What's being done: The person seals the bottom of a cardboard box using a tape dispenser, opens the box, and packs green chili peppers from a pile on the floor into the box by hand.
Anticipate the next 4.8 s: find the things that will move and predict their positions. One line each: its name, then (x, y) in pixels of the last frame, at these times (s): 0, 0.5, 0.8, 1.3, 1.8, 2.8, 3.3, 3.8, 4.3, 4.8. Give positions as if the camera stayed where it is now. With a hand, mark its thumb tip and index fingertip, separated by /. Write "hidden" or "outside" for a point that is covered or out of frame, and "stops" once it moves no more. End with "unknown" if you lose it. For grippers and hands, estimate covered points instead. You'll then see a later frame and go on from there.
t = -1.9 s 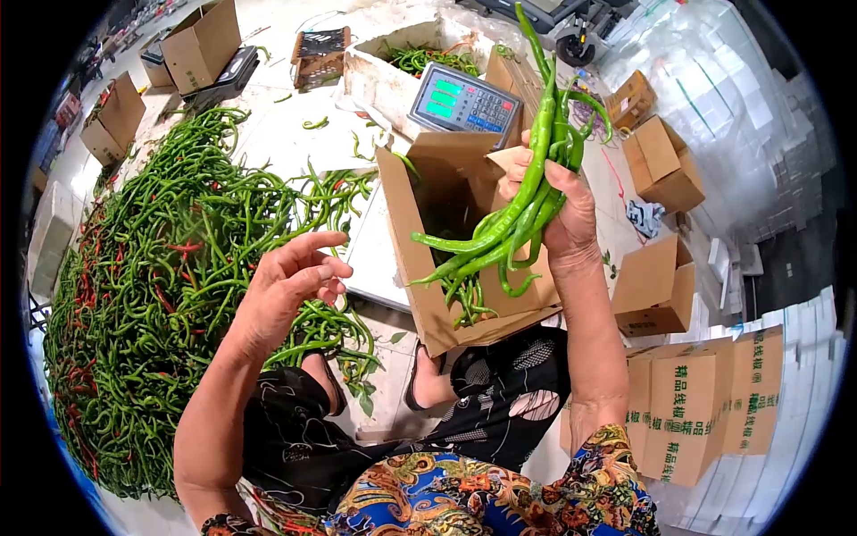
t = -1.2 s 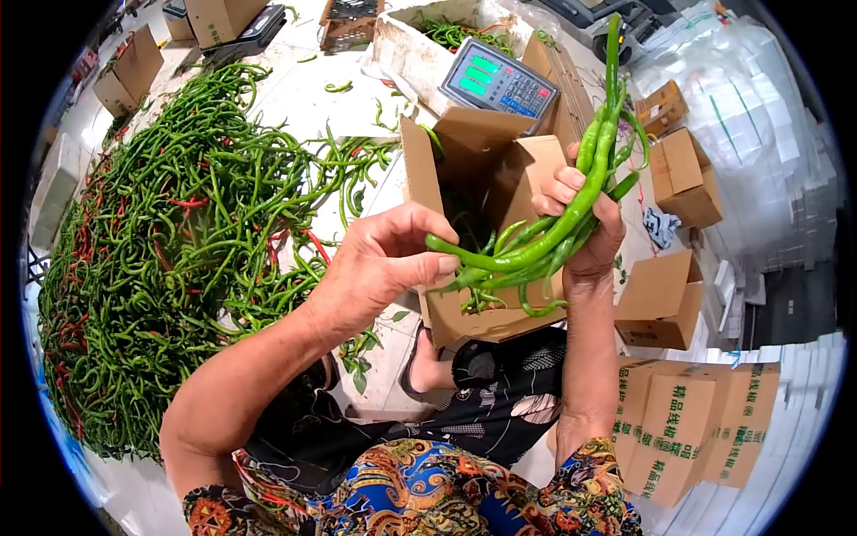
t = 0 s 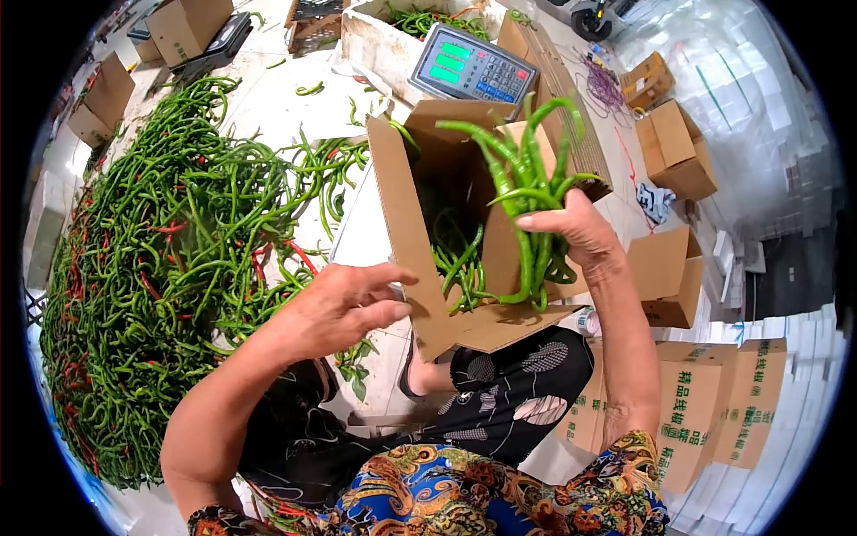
bunch of green chili peppers: (533, 208) (452, 252) (452, 252) hidden hidden hidden hidden hidden hidden hidden
bunch of green chili peppers: hidden hidden hidden hidden hidden (277, 300) (274, 296) (298, 309) (249, 310) (228, 307)
left hand: (404, 310)/(411, 286) (353, 290)/(362, 273) (269, 284)/(274, 278) (299, 366)/(298, 380) (288, 343)/(290, 334) (269, 319)/(265, 305) (272, 320)/(263, 304) (290, 334)/(278, 320) (261, 335)/(259, 328) (243, 323)/(243, 315)
right hand: (524, 222)/(516, 184) (439, 176)/(447, 167) (404, 153)/(407, 149) (499, 257)/(486, 216) (353, 379)/(351, 371) (336, 350)/(333, 351) (360, 346)/(359, 336) (356, 303)/(357, 297) (337, 327)/(340, 319) (328, 316)/(332, 320)

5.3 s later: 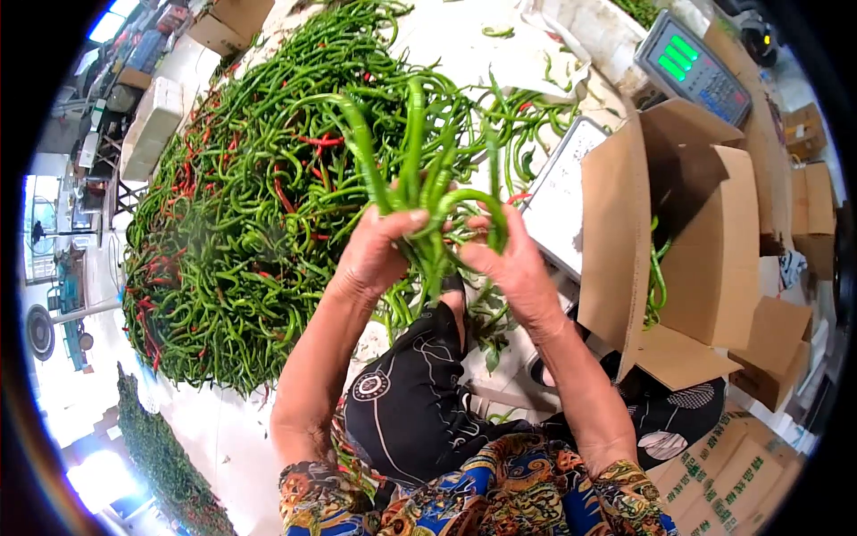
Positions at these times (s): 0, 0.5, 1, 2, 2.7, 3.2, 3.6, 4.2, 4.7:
bunch of green chili peppers: (422, 194) (622, 221) (690, 329) (716, 262) (796, 278) (802, 287) (780, 308) (781, 282) (728, 224)
long green chili pepper: hidden hidden (568, 343) (543, 340) (507, 304) (532, 308) (647, 379) (680, 514) (503, 386)
long curved green chili pepper: hidden hidden hidden hidden hidden hidden (760, 265) (755, 300) (531, 274)
left hand: (427, 210)/(438, 174) (553, 316)/(583, 232) (404, 316)/(414, 263) (421, 347)/(446, 303) (313, 242)/(325, 184) (359, 228)/(376, 177) (654, 368)/(702, 362) (702, 488)/(727, 434) (366, 281)/(389, 226)
right hand: (464, 247)/(477, 205) (616, 217)/(579, 189) (718, 326)/(710, 261) (768, 253)/(758, 212) (832, 278)/(825, 221) (832, 287)/(824, 226) (824, 287)/(818, 246) (814, 259)/(807, 238) (710, 245)/(727, 204)

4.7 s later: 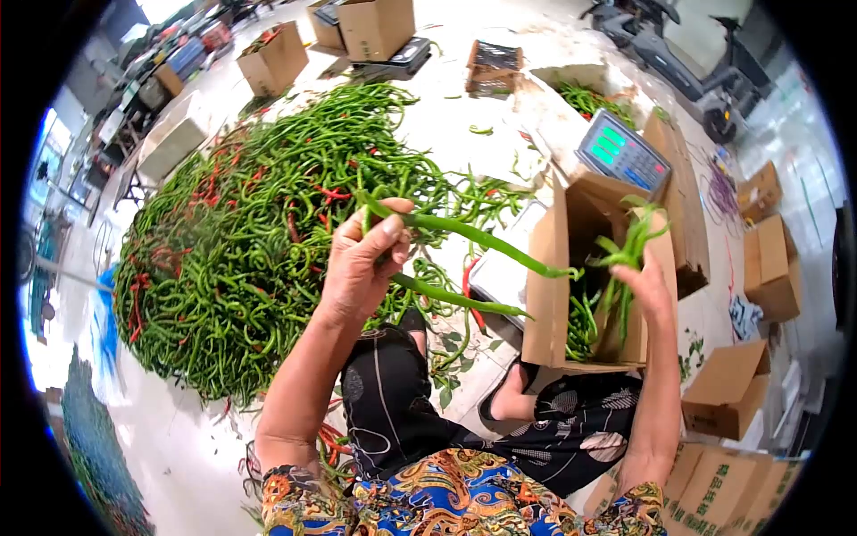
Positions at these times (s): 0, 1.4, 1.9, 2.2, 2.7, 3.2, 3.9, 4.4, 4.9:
long green chili pepper: (449, 296) (214, 459) hidden hidden hidden hidden hidden hidden hidden
long curved green chili pepper: (462, 229) (457, 305) (383, 278) (356, 292) (425, 285) (603, 209) (556, 303) (590, 274) (548, 286)
left hand: (393, 218)/(403, 204) (216, 466)/(219, 466) (241, 422)/(245, 418) (327, 315)/(333, 289) (402, 266)/(413, 260) (598, 145)/(595, 146) (574, 269)/(565, 263) (603, 242)/(596, 247) (562, 240)/(558, 238)
right hand: (613, 266)/(630, 240) (460, 297)/(450, 302) (389, 310)/(388, 302) (385, 324)/(380, 308) (484, 333)/(480, 308) (676, 302)/(673, 292) (680, 329)/(680, 319) (685, 336)/(689, 326) (669, 343)/(676, 330)

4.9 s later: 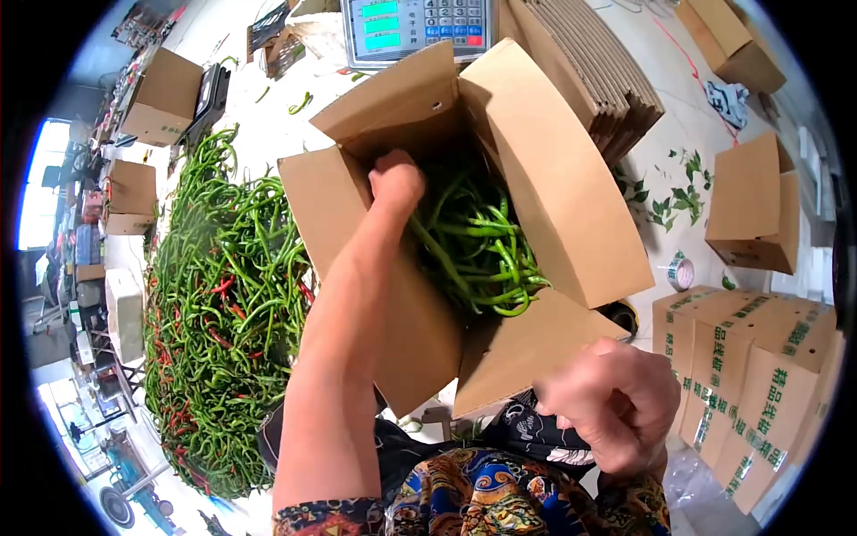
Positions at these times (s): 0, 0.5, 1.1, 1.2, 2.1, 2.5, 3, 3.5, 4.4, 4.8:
long curved green chili pepper: (431, 245) (463, 244) (458, 238) (443, 215) (426, 180) (441, 251) (443, 242) hidden hidden hidden
long red chili pepper: hidden hidden hidden hidden hidden hidden hidden hidden (352, 284) (311, 301)
left hand: (410, 180)/(406, 180) (425, 186)/(420, 174) (473, 169)/(479, 159) (478, 142)/(487, 140) (446, 111)/(441, 98) (420, 198)/(418, 201) (414, 180)/(412, 178) (278, 178)/(293, 158) (343, 349)/(340, 344) (336, 321)/(326, 310)
right hand: (551, 403)/(555, 384) (566, 395)/(562, 387) (665, 342)/(658, 339) (653, 343)/(654, 342) (623, 364)/(638, 353) (589, 396)/(607, 370) (592, 383)/(582, 370) (509, 451)/(508, 436) (402, 326)/(402, 312) (360, 321)/(358, 315)

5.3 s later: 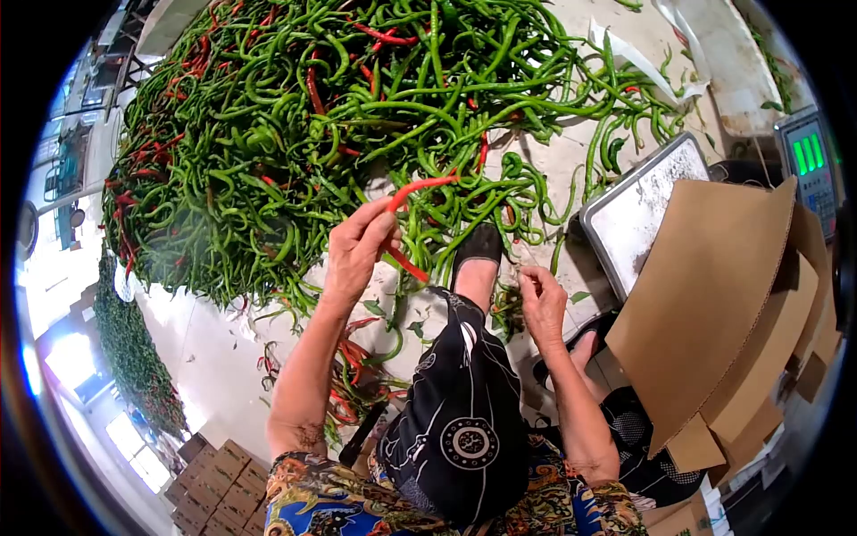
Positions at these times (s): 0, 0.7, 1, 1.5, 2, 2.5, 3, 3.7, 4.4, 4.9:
long red chili pepper: (395, 204) (463, 277) (507, 255) hidden hidden hidden hidden hidden hidden hidden
bunch of green chili peppers: hidden hidden hidden hidden hidden (422, 90) (487, 152) (483, 84) (510, 172) (444, 145)
slender green chili pepper: (562, 230) (562, 230) (561, 232) (560, 234) (559, 235) (570, 231) (566, 232) (580, 220) (618, 238) (607, 285)
orange-red chili pepper: hidden hidden hidden hidden hidden hidden hidden (524, 127) (548, 242) (594, 289)
left hand: (388, 215)/(397, 204) (461, 285)/(469, 269) (487, 262)/(502, 251) (763, 47)/(755, 41) (486, 204)/(491, 189) (418, 113)/(431, 86) (469, 162)/(480, 145) (496, 134)/(495, 115) (508, 233)/(520, 199) (470, 183)/(484, 154)
right hand: (522, 277)/(524, 270) (530, 267)/(515, 253) (550, 271)/(532, 257) (576, 280)/(571, 276) (544, 274)/(557, 273) (559, 267)/(555, 280) (555, 259)/(550, 265) (563, 253)/(553, 255) (578, 274)/(604, 240) (587, 313)/(588, 310)

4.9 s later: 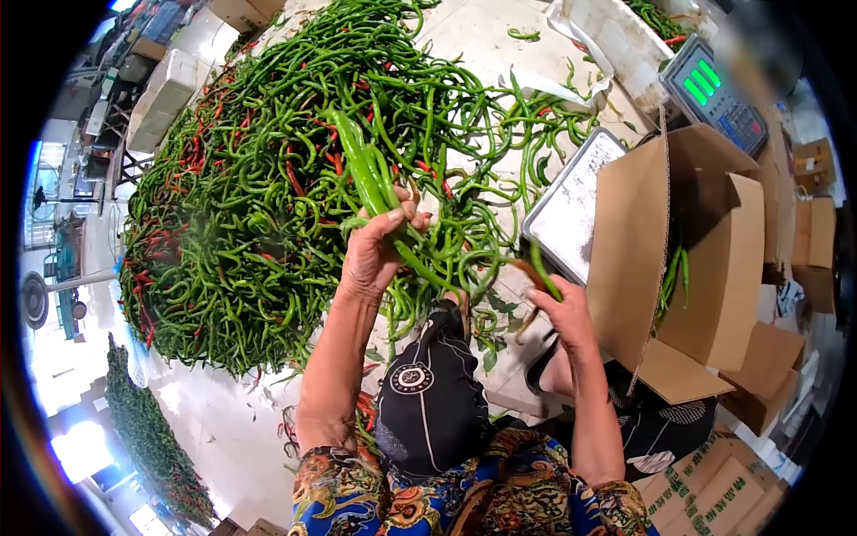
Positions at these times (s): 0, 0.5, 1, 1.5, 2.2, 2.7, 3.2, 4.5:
bunch of green chili peppers: (378, 194) (469, 204) (491, 231) (490, 200) (567, 264) (585, 276) (506, 310) (634, 350)
long green chili pepper: hidden hidden hidden hidden (603, 172) (344, 292) (247, 388) hidden
left hand: (397, 212)/(406, 194) (478, 265)/(477, 236) (499, 266)/(500, 239) (512, 232)/(506, 196) (581, 210)/(591, 163) (278, 241)/(272, 215) (252, 383)/(250, 377) (352, 342)/(352, 328)
right hand: (529, 294)/(534, 294) (494, 226)/(495, 210) (523, 261)/(501, 222) (540, 232)/(526, 207) (561, 256)/(549, 215) (603, 249)/(606, 223) (557, 279)/(537, 219) (662, 380)/(663, 222)

